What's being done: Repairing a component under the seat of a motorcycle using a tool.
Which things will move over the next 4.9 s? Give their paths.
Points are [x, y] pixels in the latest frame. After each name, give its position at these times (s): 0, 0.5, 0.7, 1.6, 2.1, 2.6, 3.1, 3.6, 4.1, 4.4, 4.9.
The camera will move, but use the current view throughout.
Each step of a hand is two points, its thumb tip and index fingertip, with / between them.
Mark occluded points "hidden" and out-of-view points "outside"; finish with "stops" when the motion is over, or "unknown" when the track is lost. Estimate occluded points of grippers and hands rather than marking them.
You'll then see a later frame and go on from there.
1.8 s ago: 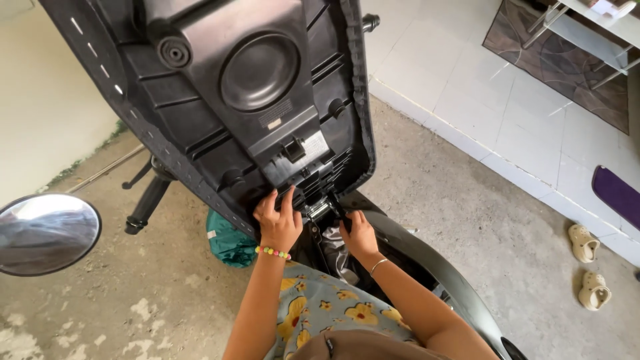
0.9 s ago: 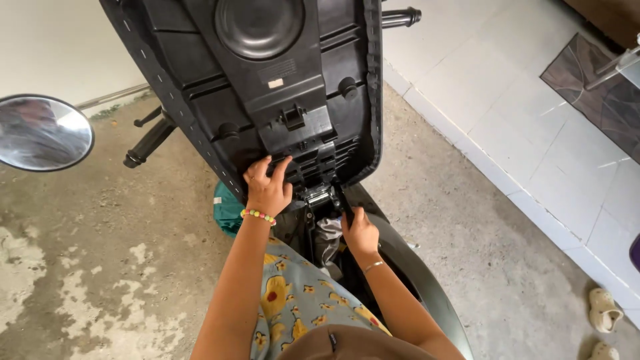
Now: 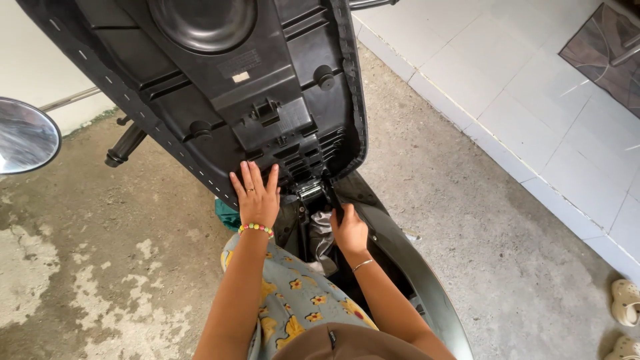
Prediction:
black long-handled tool: [333, 199] [333, 200] [337, 195] [329, 197] [333, 198] [333, 204] [326, 206] [306, 217] [289, 212] [288, 210] [286, 206]
left hand: [278, 187]/[275, 163] [272, 187]/[277, 161] [273, 189]/[276, 162] [263, 187]/[273, 162] [262, 185]/[273, 162] [265, 188]/[274, 165] [258, 190]/[273, 165] [258, 202]/[267, 180] [265, 210]/[251, 201] [271, 215]/[269, 206] [271, 214]/[265, 199]
right hand: [330, 210]/[341, 206] [332, 207]/[344, 202] [335, 203]/[347, 201] [330, 208]/[339, 201] [332, 210]/[344, 204] [333, 211]/[345, 207] [321, 218]/[329, 211] [309, 227]/[317, 219] [287, 217]/[295, 209] [289, 220]/[295, 213] [293, 228]/[288, 214]

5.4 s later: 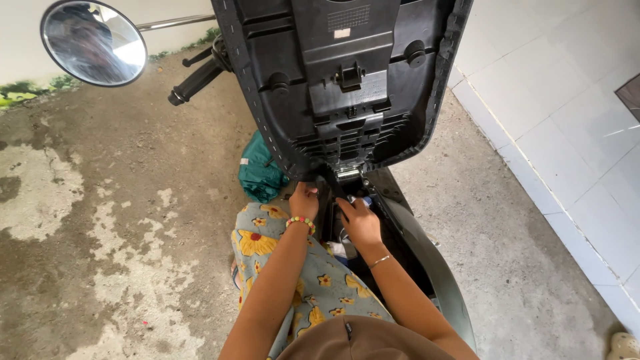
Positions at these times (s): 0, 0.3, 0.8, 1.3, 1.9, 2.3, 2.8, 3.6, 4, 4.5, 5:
black long-handled tool: [334, 186] [339, 191] [341, 192] [350, 193] [346, 190] [349, 194] [346, 194] [351, 193] [350, 203] [381, 181] [350, 180]
right hand: [343, 211]/[340, 196] [345, 211]/[348, 195] [346, 213]/[350, 202] [358, 206]/[366, 199] [355, 202]/[359, 197] [355, 202]/[357, 195] [356, 203]/[355, 198] [355, 205]/[358, 198] [360, 203]/[350, 194] [377, 203]/[380, 194] [357, 202]/[354, 189]

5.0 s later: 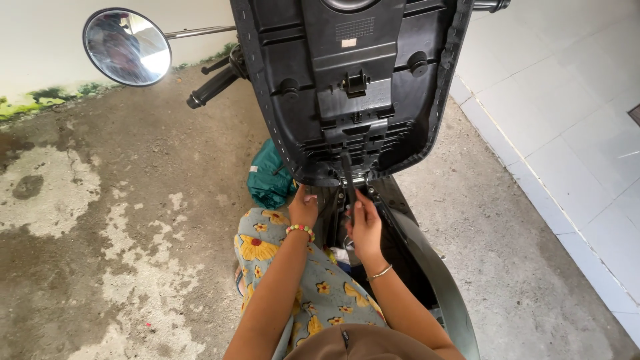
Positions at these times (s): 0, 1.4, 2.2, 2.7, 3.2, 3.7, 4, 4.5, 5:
black long-handled tool: [349, 182] [366, 176] [372, 175] [407, 171] [381, 166] [366, 180] [370, 187] [361, 186] [367, 184]
right hand: [355, 203]/[352, 191] [371, 182]/[383, 179] [378, 185]/[387, 182] [408, 187]/[423, 185] [381, 183]/[399, 176] [370, 193]/[387, 185] [366, 203]/[380, 196] [362, 197]/[377, 186] [366, 193]/[379, 184]

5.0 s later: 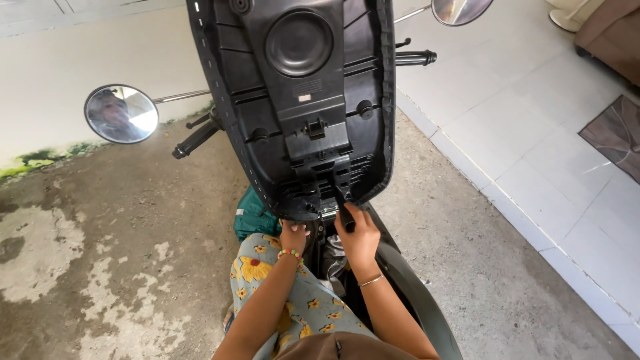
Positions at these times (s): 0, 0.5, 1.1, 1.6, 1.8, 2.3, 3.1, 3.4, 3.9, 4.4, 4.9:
black long-handled tool: [340, 202] [346, 206] [362, 208] [386, 194] [392, 190] [404, 157] [399, 165] [378, 181] [368, 201] [356, 202] [343, 189]
left hand: [303, 220]/[292, 210] [302, 221]/[291, 209] [302, 222]/[292, 209] [301, 222]/[290, 208] [302, 221]/[291, 209] [303, 221]/[294, 210] [303, 219]/[296, 211] [299, 223]/[287, 217] [299, 224]/[289, 197] stops
right hand: [340, 210]/[350, 201] [342, 219]/[351, 210] [359, 217]/[368, 210] [384, 206]/[398, 202] [387, 200]/[399, 194] [404, 170]/[420, 165] [396, 175]/[406, 167] [383, 188]/[392, 180] [372, 207]/[384, 200] [359, 203]/[371, 196] [347, 202]/[357, 195]

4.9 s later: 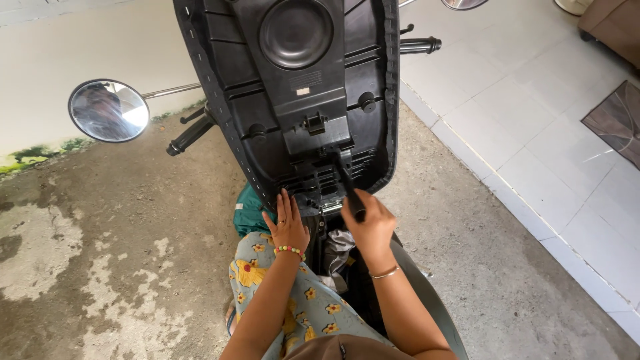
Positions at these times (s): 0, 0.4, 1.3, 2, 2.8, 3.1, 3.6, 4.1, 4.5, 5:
black long-handled tool: [346, 184] [358, 195] [332, 187] [326, 182] [345, 202] [342, 201] [326, 204] [322, 196] [334, 197] [355, 200]
left hand: [303, 223]/[291, 195] [302, 221]/[290, 194] [288, 221]/[293, 198] [284, 217]/[293, 197] [281, 218]/[292, 200] [281, 217]/[292, 199] [283, 220]/[292, 199] [283, 222]/[292, 202] [283, 223]/[294, 204] [285, 221]/[295, 209]
right hand: [350, 197]/[360, 190] [359, 204]/[372, 198] [337, 199]/[347, 191] [324, 196]/[334, 188] [344, 217]/[356, 209] [341, 217]/[349, 211] [330, 216]/[337, 207] [325, 213]/[333, 205] [336, 210]/[343, 203] [358, 213]/[365, 207]

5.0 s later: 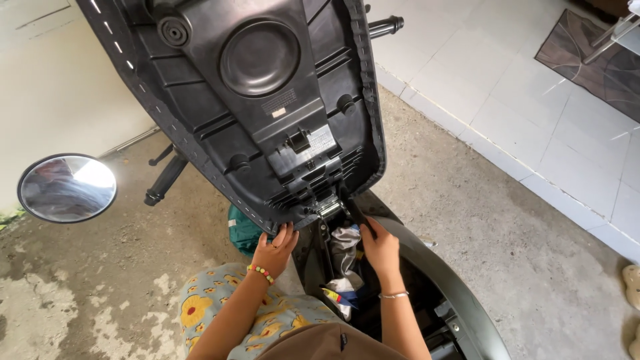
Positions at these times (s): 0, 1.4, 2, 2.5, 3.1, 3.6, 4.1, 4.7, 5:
black long-handled tool: [356, 211] [342, 202] [324, 216] [314, 229] [323, 224] [331, 221] [331, 223] [331, 218] [343, 218]
left hand: [288, 246]/[296, 231] [289, 246]/[288, 235] [287, 249]/[285, 236] [286, 247]/[286, 242] [286, 245]/[287, 237] [287, 244]/[286, 241] stops
right hand: [363, 224]/[367, 215] [351, 220]/[352, 204] [336, 232]/[335, 216] [321, 241]/[324, 229] [332, 233]/[338, 227] [339, 228]/[344, 220] [337, 234]/[341, 225] [337, 233]/[341, 224] [345, 228]/[351, 221]

